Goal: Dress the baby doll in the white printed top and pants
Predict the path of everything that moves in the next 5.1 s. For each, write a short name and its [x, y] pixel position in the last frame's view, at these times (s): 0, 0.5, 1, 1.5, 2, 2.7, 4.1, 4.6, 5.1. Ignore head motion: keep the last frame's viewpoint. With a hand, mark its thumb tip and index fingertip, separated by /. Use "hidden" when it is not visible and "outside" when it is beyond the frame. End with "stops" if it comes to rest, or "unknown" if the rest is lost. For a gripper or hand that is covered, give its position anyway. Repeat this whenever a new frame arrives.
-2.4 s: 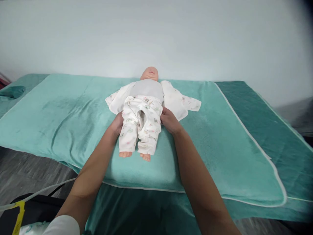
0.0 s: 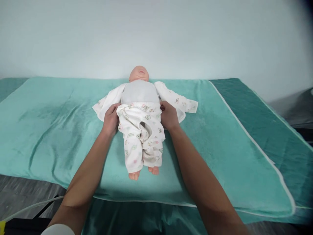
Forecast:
white printed baby pants: [142, 133] [142, 133] [142, 136] [142, 128] [142, 128] [142, 126] [141, 124] [141, 122] [142, 121]
left hand: [123, 108]/[123, 107] [122, 106]/[122, 105] [129, 113]/[125, 110] [127, 92]/[122, 93] [131, 89]/[128, 91] [132, 87]/[129, 91] [127, 92]/[132, 87] [125, 102]/[127, 95] [127, 101]/[131, 102]
right hand: [155, 110]/[157, 108] [155, 105]/[159, 103] [151, 114]/[157, 110] [148, 93]/[154, 96] [148, 91]/[153, 94] [147, 86]/[150, 90] [148, 94]/[145, 90] [153, 105]/[152, 98] [150, 101]/[149, 103]

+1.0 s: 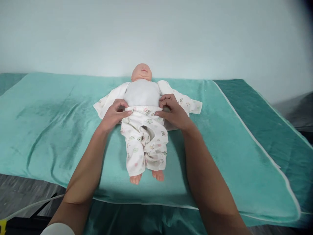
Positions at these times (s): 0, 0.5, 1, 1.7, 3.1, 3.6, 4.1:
white printed baby pants: [145, 137] [145, 128] [145, 128] [145, 127] [144, 124] [144, 122] [145, 121]
left hand: [133, 113]/[128, 110] [130, 90]/[125, 92] [135, 87]/[131, 90] [135, 85]/[132, 89] [130, 91]/[135, 86] [127, 101]/[130, 94] [130, 100]/[133, 101]
right hand: [155, 114]/[161, 110] [152, 92]/[158, 95] [152, 90]/[157, 94] [151, 84]/[154, 89] [152, 93]/[149, 89] [156, 105]/[156, 97] [155, 100]/[153, 102]

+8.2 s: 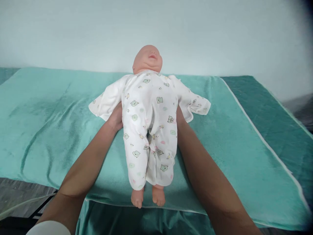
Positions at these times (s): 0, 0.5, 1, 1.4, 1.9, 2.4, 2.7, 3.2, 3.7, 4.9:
white printed baby pants: [150, 128] [149, 127] [147, 121] [145, 123] [145, 123] [143, 130] [144, 130] [145, 132] [145, 132] [143, 127]
white printed baby top: [149, 97] [148, 98] [146, 99] [144, 103] stops
left hand: [134, 102]/[138, 99] [132, 101]/[136, 97] [123, 91]/[133, 90] [124, 116]/[124, 109] [131, 168]/[131, 163] [119, 175]/[120, 178] [115, 179]/[118, 178] [114, 173]/[117, 173] [115, 174]/[118, 173] [120, 126]/[124, 122]
right hand: [164, 95]/[159, 96] [161, 97]/[160, 96] [165, 94]/[162, 96] [162, 119]/[167, 104] [147, 179]/[141, 171] [139, 182]/[135, 187] [158, 188]/[152, 191] [167, 177]/[163, 178] [166, 187]/[160, 184] [173, 129]/[164, 124]

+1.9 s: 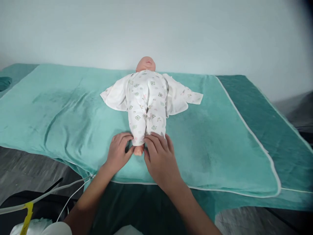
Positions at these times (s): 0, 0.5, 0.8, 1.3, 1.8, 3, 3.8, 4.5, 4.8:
white printed baby pants: [147, 106] [145, 108] [146, 109] [146, 111] [147, 110] [145, 112] [147, 108] [149, 112] [149, 112]
left hand: [134, 144]/[134, 139] [125, 146]/[126, 147] [121, 148]/[124, 148] [121, 145]/[123, 146] [121, 145]/[123, 146] [126, 111]/[129, 108] [141, 110]/[139, 101] [125, 118]/[126, 123] [110, 107]/[110, 102]
right hand: [147, 148]/[142, 141] [140, 148]/[137, 150] [155, 153]/[151, 151] [163, 145]/[160, 146] [162, 152]/[157, 147] [170, 114]/[163, 110] [154, 114]/[152, 114] [168, 123]/[163, 125] [183, 105]/[189, 104]

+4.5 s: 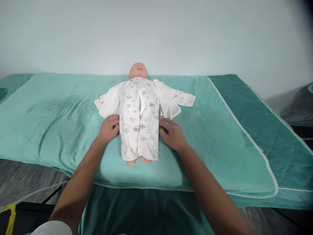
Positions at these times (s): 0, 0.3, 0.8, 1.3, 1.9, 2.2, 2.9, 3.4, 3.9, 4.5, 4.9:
white printed baby top: [140, 100] [139, 101] [138, 102] [137, 100] [137, 91] [138, 94] [139, 99] stops
left hand: [119, 123]/[120, 129] [104, 113]/[104, 108] [107, 112]/[100, 108] [104, 110]/[105, 111] [139, 112]/[144, 112] [136, 116]/[141, 114] [129, 83]/[132, 83] [139, 78]/[140, 80] [139, 74]/[139, 75] [139, 75]/[140, 76] [139, 77]/[139, 74]
right hand: [161, 126]/[157, 129] [176, 108]/[182, 106] [150, 111]/[153, 113] [140, 83]/[140, 80] [140, 80]/[133, 79] [129, 92]/[128, 90] [141, 84]/[148, 83] [148, 82]/[147, 84] [141, 76]/[141, 77] [140, 79]/[141, 76] [137, 83]/[140, 77]

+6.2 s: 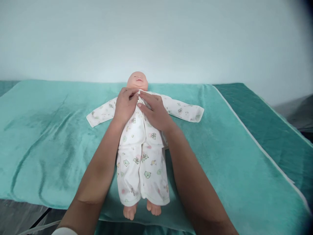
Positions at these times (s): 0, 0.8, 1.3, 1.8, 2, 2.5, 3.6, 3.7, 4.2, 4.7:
left hand: [137, 95]/[141, 93] [141, 104]/[140, 107] [140, 103]/[140, 103] [139, 104]/[141, 106] [139, 103]/[140, 107] [139, 103]/[141, 107] [140, 105]/[143, 105] [140, 104]/[143, 105] [144, 121]/[141, 121] [147, 115]/[143, 116]
right hand: [139, 104]/[135, 97] [145, 106]/[146, 107] [146, 106]/[145, 103] [143, 107]/[141, 103] [142, 108]/[142, 103] [142, 110]/[143, 105] [143, 119]/[149, 117] [146, 119]/[151, 121] [144, 114]/[148, 118] [145, 113]/[149, 112]

